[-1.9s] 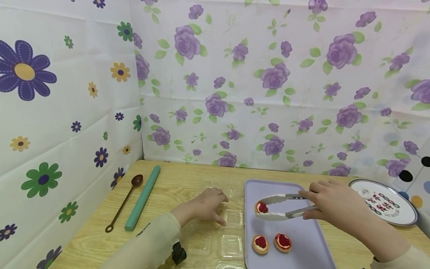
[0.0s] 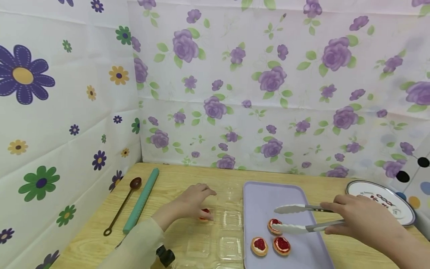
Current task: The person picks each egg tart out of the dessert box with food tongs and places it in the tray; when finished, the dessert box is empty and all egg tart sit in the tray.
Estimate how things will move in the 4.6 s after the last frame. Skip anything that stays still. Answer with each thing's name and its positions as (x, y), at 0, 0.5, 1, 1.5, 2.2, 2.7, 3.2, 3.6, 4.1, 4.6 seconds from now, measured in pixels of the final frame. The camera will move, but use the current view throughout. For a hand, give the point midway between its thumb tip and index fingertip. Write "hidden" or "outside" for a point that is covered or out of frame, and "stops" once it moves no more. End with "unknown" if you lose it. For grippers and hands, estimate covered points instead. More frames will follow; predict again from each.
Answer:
white-tipped metal food tongs: (310, 218) (302, 205) (281, 196) (252, 196) (232, 195) (226, 196) (226, 199) (228, 200) (232, 198) (244, 195)
red-topped egg tart: (205, 215) (205, 215) (205, 215) (205, 215) (205, 215) (205, 215) (204, 215) (205, 215) (206, 211) (213, 204)
left hand: (213, 204) (197, 200) (194, 205) (196, 208) stops
right hand: (317, 220) (309, 204) (283, 193) (256, 193) (234, 192) (229, 195) (229, 198) (230, 198) (233, 197) (245, 194)

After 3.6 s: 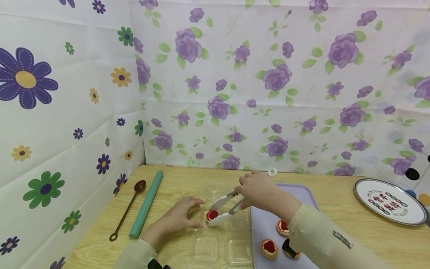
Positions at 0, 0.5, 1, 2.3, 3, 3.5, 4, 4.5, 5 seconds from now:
white-tipped metal food tongs: (236, 202) (240, 199) (253, 196) (291, 215) (298, 221) (297, 222) (303, 223) (312, 221) (319, 215)
red-topped egg tart: (212, 217) (213, 213) (220, 205) (259, 219) (264, 226) stops
right hand: (238, 199) (241, 198) (254, 195) (293, 213) (298, 220) (299, 221) (305, 222) (312, 223) (325, 217)

